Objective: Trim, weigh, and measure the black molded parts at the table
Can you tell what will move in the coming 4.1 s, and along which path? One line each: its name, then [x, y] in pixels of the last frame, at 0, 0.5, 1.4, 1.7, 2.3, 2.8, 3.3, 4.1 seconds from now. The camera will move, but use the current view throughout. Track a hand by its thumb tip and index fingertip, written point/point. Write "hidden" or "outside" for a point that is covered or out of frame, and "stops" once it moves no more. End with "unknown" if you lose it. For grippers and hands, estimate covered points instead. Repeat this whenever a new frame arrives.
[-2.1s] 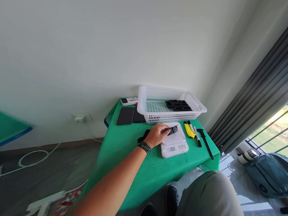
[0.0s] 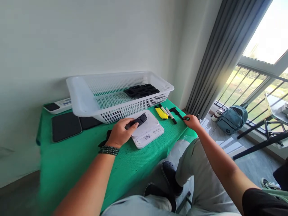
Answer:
black molded plastic part: [137, 122] [138, 122] [144, 123] [146, 126] [148, 127] [145, 126] [142, 131] [133, 122]
black and silver caliper: [180, 116] [182, 116] [174, 124] [160, 142] [156, 142] [155, 139] [156, 142] [177, 108]
left hand: [138, 122]/[137, 121] [138, 123]/[137, 121] [143, 128]/[143, 123] [145, 133]/[146, 128] [145, 134]/[139, 126] [141, 134]/[137, 122] [142, 136]/[134, 126] [136, 126]/[127, 118]
right hand: [184, 120]/[183, 118] [181, 117]/[182, 116] [164, 125]/[161, 125] [148, 142]/[146, 146] [145, 137]/[146, 148] [145, 142]/[144, 144] [147, 146]/[147, 152] [175, 113]/[173, 109]

